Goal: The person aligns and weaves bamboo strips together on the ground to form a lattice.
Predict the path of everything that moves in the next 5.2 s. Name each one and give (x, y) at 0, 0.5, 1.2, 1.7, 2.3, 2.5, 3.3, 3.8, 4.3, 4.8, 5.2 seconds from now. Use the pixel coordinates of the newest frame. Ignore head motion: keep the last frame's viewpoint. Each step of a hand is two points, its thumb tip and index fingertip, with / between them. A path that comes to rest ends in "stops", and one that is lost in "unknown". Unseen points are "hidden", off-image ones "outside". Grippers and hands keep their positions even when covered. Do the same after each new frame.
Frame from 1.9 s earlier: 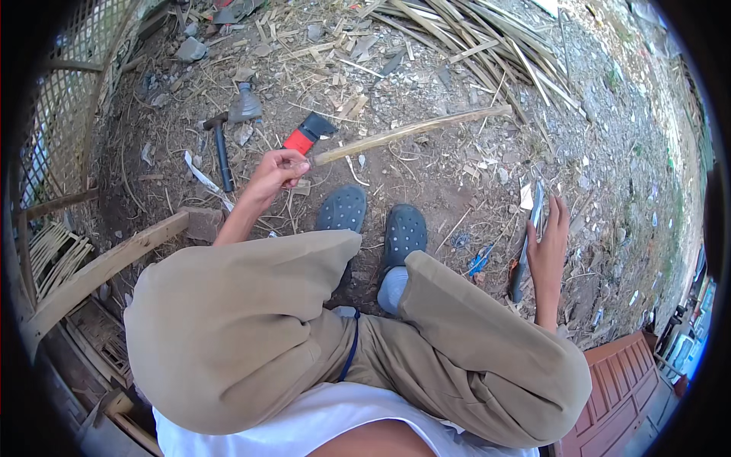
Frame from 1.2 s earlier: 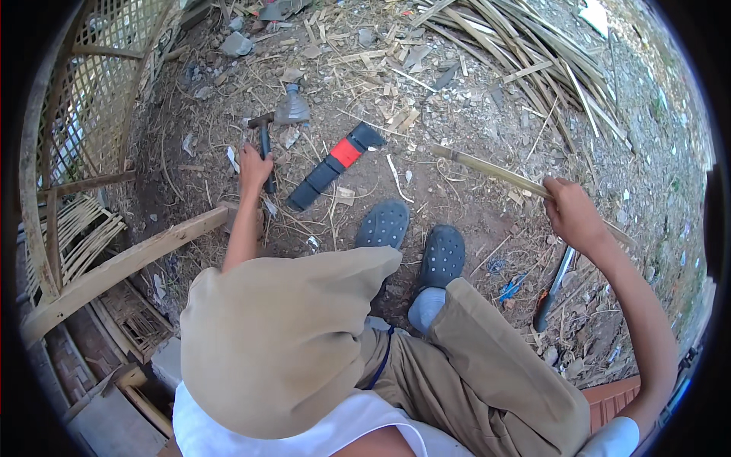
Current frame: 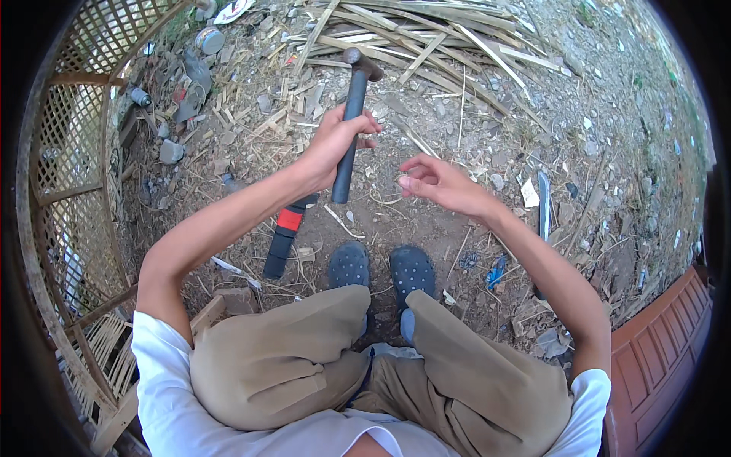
hammer with dark handle: (353, 120) (518, 195) (500, 193) (510, 131) (502, 161) (480, 176) (481, 181) stops
pale flat bamboo strip: (383, 71) (397, 61) (373, 84) (360, 70) (338, 85) (349, 101) (386, 109) (394, 112) (399, 118) (397, 116) (391, 116)
left hand: (372, 125)/(373, 121) (431, 95)/(440, 84) (354, 85)/(356, 75) (320, 126)/(325, 140) (346, 114)/(367, 123) (356, 115)/(378, 123) (397, 120)/(415, 115) (400, 119)/(418, 109) (407, 127)/(424, 118) (403, 118)/(419, 109) (399, 118)/(413, 109)
right hand: (401, 188)/(405, 169) (508, 222)/(505, 225) (495, 219)/(498, 223) (499, 147)/(504, 157) (498, 178)/(502, 186) (491, 190)/(502, 184) (446, 123)/(460, 91) (413, 161)/(419, 159) (417, 165)/(423, 164) (419, 151)/(423, 157) (424, 148)/(425, 156)

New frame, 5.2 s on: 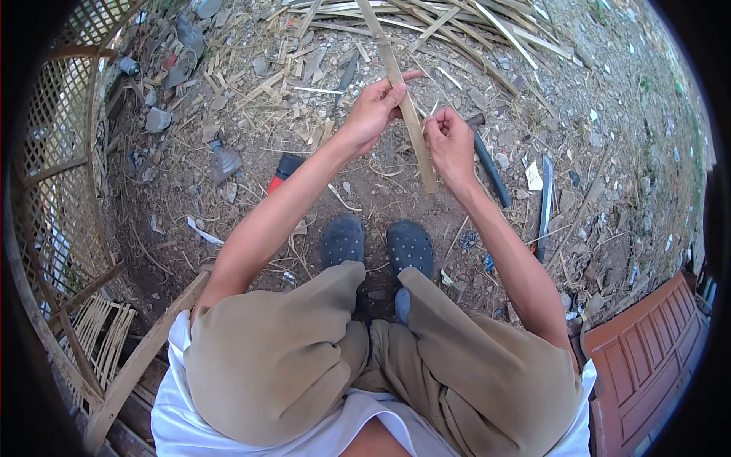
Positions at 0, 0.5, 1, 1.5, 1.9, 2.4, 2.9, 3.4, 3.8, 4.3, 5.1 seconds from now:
black sheath with red band: (279, 181) (279, 181) (279, 181) (279, 181) (279, 181) (279, 181) (279, 181) (289, 188) (226, 214) (193, 211) (197, 208)
pale flat bamboo strip: (396, 82) (395, 80) (401, 108) (384, 116) (365, 109) (312, 87) (402, 106) (430, 122) (421, 142) (410, 130) (362, 174)
thin bamboo splinter: hidden (426, 117) (417, 150) (403, 170) (405, 178) (478, 149) hidden hidden hidden hidden hidden
left hand: (406, 85)/(420, 77) (405, 88)/(418, 88) (408, 123)/(415, 125) (382, 127)/(395, 140) (364, 120)/(379, 133) (310, 88)/(327, 96) (398, 116)/(417, 127) (290, 195)/(283, 159) (243, 198)/(232, 163) (197, 199)/(170, 184) (370, 145)/(380, 148)
right hand: (429, 119)/(430, 127) (435, 120)/(434, 128) (406, 162)/(409, 170) (393, 181)/(392, 193) (400, 180)/(394, 195) (473, 144)/(469, 159) (423, 157)/(420, 148) (439, 182)/(435, 178) (431, 195)/(428, 190) (422, 183)/(416, 179) (358, 241)/(352, 238)

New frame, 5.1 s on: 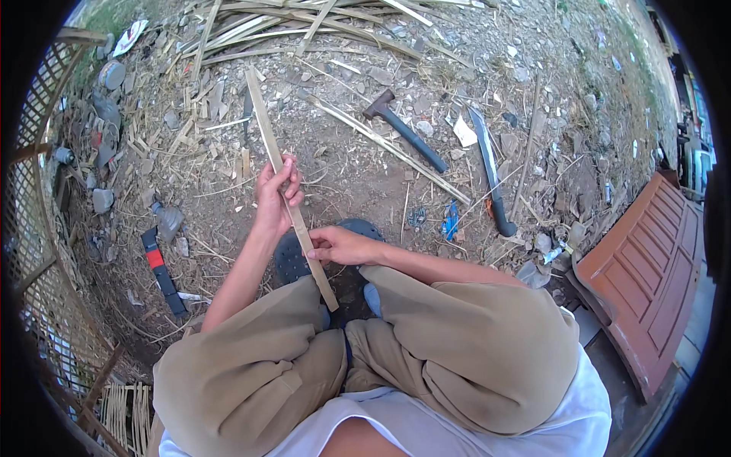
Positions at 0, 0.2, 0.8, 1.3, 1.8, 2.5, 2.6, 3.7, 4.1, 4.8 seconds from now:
pale flat bamboo strip: (287, 191) (295, 189) (308, 183) (322, 178) (317, 186) (332, 129) (336, 123) (324, 79) (327, 121) (327, 131)
grey and tan bamboo strip: (207, 32) (207, 32) (207, 32) (207, 32) (212, 6) (240, 97) (243, 99) (289, 102) (282, 120) (265, 131)
left hand: (284, 162)/(295, 161) (286, 161)/(300, 162) (313, 178)/(313, 167) (310, 161)/(309, 162) (209, 59)/(199, 57) (278, 176)/(270, 174) (280, 181)/(271, 180) (310, 187)/(308, 170) (285, 128)/(293, 123) (278, 136)/(287, 129)
right hand: (306, 255)/(301, 254) (321, 258)/(318, 254) (403, 165)/(404, 151) (316, 194)/(312, 180) (314, 201)/(310, 203) (333, 126)/(333, 121) (335, 119)/(334, 114) (300, 81)/(302, 82) (327, 118)/(332, 96) (481, 214)/(489, 209)

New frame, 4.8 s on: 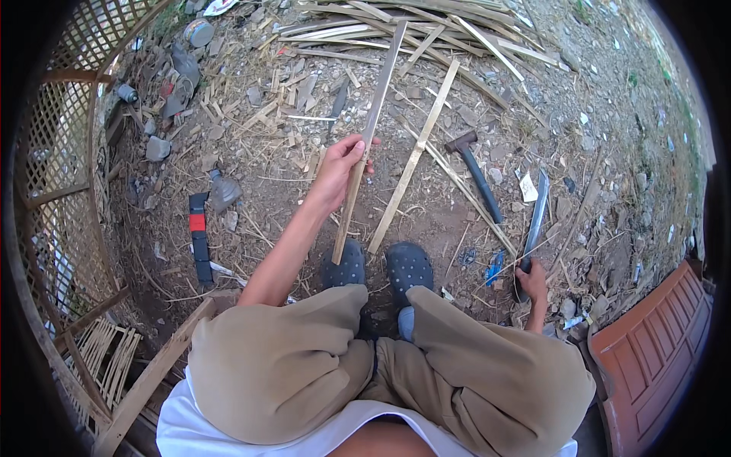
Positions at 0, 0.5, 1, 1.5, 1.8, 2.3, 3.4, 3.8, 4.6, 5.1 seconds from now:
machete: (533, 232) (561, 223) (434, 129) (361, 188) (396, 150) (396, 131) (407, 99) (364, 137) (558, 205) (542, 217)
grey and tan bamboo strip: (367, 139) (362, 124) (375, 163) (371, 198) (373, 203) (376, 191) (369, 192) (379, 182) (331, 151) (336, 168)
left hand: (364, 144)/(373, 140) (360, 137)/(361, 132) (370, 155)/(380, 154) (379, 214)/(378, 201) (387, 227)/(379, 204) (377, 214)/(374, 194) (352, 214)/(353, 211) (356, 223)/(354, 215) (344, 174)/(335, 166) (343, 177)/(334, 178)
right hand: (520, 266)/(528, 263) (567, 230)/(551, 245) (460, 198)/(464, 204) (408, 219)/(427, 211) (431, 179)/(453, 175) (445, 169)/(465, 170) (435, 136)/(454, 138) (426, 169)/(446, 163) (544, 220)/(546, 233) (461, 182)/(463, 174)

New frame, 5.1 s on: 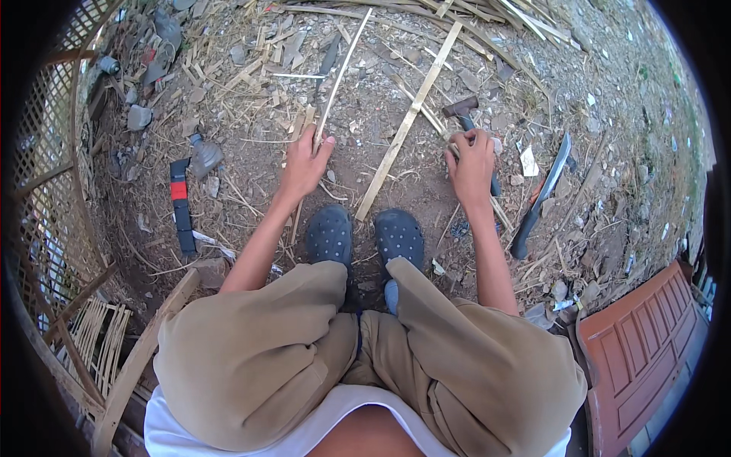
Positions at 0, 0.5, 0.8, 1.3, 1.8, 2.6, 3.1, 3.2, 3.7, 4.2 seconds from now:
hammer with dark handle: (472, 130) (465, 128) (485, 135) (493, 137) stops
tan bamboo strip: (449, 141) (449, 136) (460, 147) (463, 146) (560, 155) (372, 124) (345, 148) (351, 139) (361, 137) (362, 132)
pale flat bamboo strip: (409, 119) (409, 119) (409, 119) (409, 119) (409, 119) (409, 119) (422, 139) (433, 142) (371, 174) (371, 172)
grey and tan bamboo strip: (321, 129) (314, 129) (298, 122) (304, 119) (305, 117) (289, 135) (291, 119) stops
left hand: (329, 139)/(320, 140) (314, 134)/(319, 137) (298, 130)/(304, 134) (302, 126)/(305, 130) (303, 124)/(305, 125) (297, 151)/(289, 134) (346, 152)/(337, 137) (351, 146)/(344, 131) (343, 132)/(342, 122) (357, 137)/(352, 136)
right hand: (457, 149)/(460, 141) (463, 152)/(469, 146) (500, 151)/(506, 147) (473, 160)/(481, 149) (550, 178)/(547, 182) (371, 135)/(373, 116) (394, 198)/(380, 186) (399, 208)/(386, 197) (377, 253)/(367, 245) (379, 167)/(389, 159)

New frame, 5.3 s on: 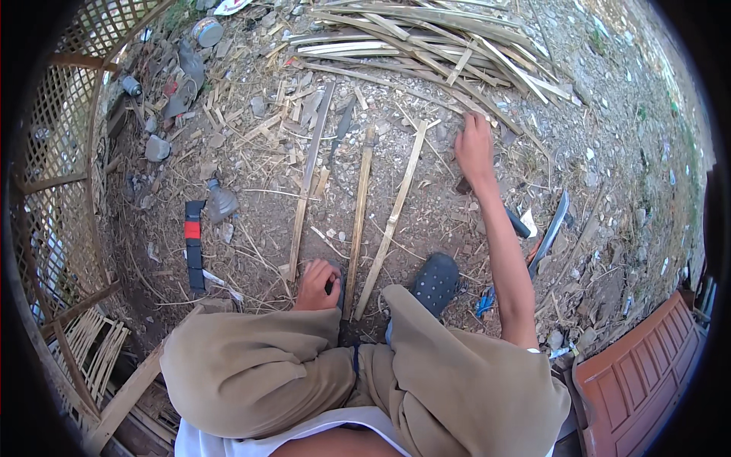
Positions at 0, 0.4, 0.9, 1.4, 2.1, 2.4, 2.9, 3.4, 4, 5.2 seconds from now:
V-shaped joined pair of bamboo strips: hidden hidden (437, 18) (441, 31) (436, 121) (392, 155) (317, 116) (361, 153) (318, 208) (333, 203)
crossed bamboo slats: hidden hidden hidden hidden (409, 67) (409, 67) (409, 67) (409, 67) (409, 67) (403, 15)
left hand: (336, 276)/(334, 274) (331, 269)/(329, 267) (330, 268)/(328, 264) (330, 266)/(329, 263) (308, 214)/(306, 210) (297, 185)/(300, 180) (285, 174)/(304, 152) (338, 129)/(355, 121) (301, 193)/(315, 182) (317, 194)/(330, 185)
right hand: (464, 132)/(465, 120) (476, 109)/(475, 100) (503, 46)/(498, 32) (488, 58)/(500, 58) (487, 194)/(498, 192) (469, 247)/(477, 241) (442, 241)/(432, 264) (439, 248)/(432, 248) (385, 139)/(360, 111) (377, 24)/(378, 7)

